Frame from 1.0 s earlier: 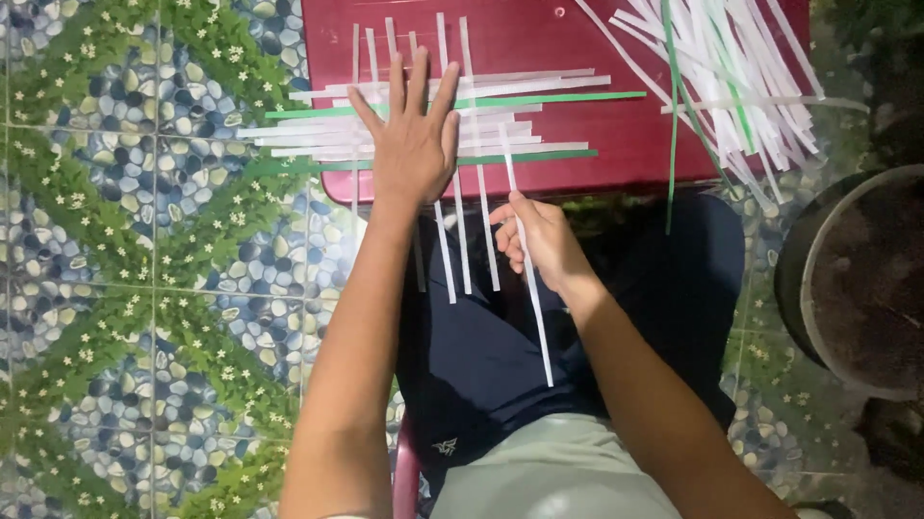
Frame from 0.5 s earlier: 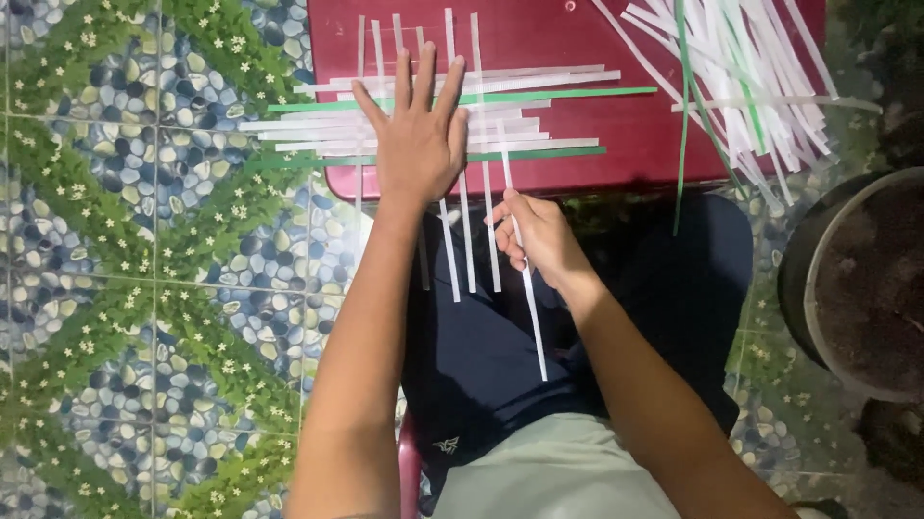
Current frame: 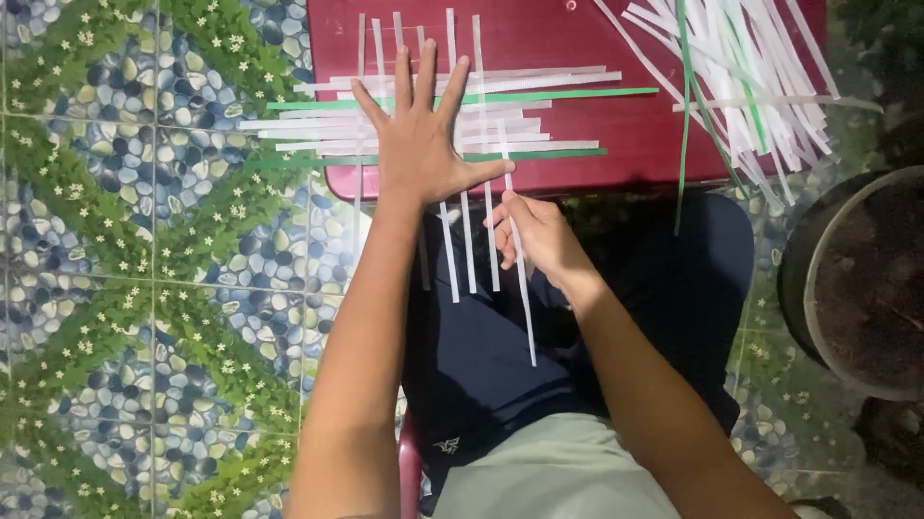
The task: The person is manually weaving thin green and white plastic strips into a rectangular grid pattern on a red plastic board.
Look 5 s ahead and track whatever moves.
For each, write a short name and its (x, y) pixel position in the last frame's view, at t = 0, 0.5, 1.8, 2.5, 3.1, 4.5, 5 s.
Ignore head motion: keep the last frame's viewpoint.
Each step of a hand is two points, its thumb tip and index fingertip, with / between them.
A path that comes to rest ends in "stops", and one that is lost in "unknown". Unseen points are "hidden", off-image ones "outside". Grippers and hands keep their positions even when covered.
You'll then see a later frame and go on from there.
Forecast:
white plastic strip: (517, 244) (504, 247) (490, 252) (497, 249) (498, 252) (565, 224) (565, 226)
right hand: (507, 189)/(489, 227) (580, 162)/(569, 172) (540, 128)/(547, 110) (523, 118)/(515, 122) (501, 138)/(509, 122) (508, 142)/(506, 123) (510, 135)/(520, 116)

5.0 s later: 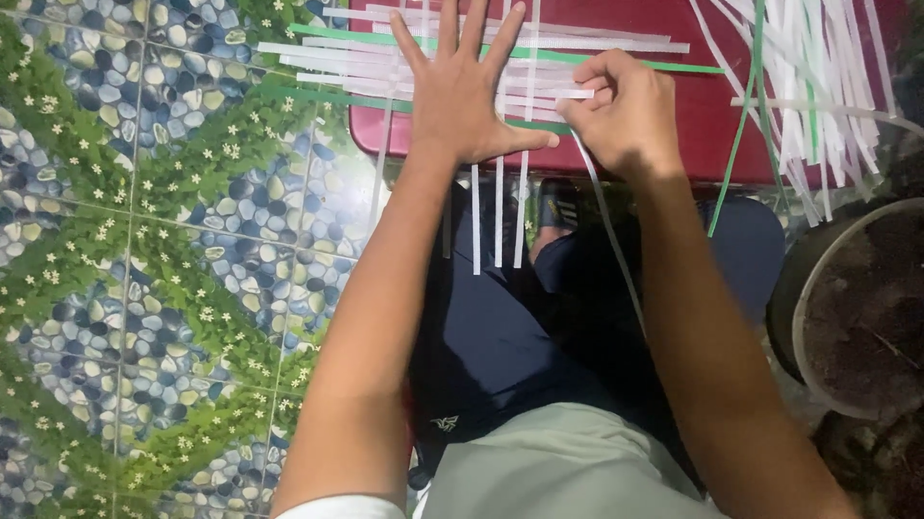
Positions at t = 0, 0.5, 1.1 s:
white plastic strip: (605, 213) (597, 208) (565, 220)
right hand: (563, 106)/(577, 86) (592, 202)/(602, 198) (570, 204)/(569, 203)

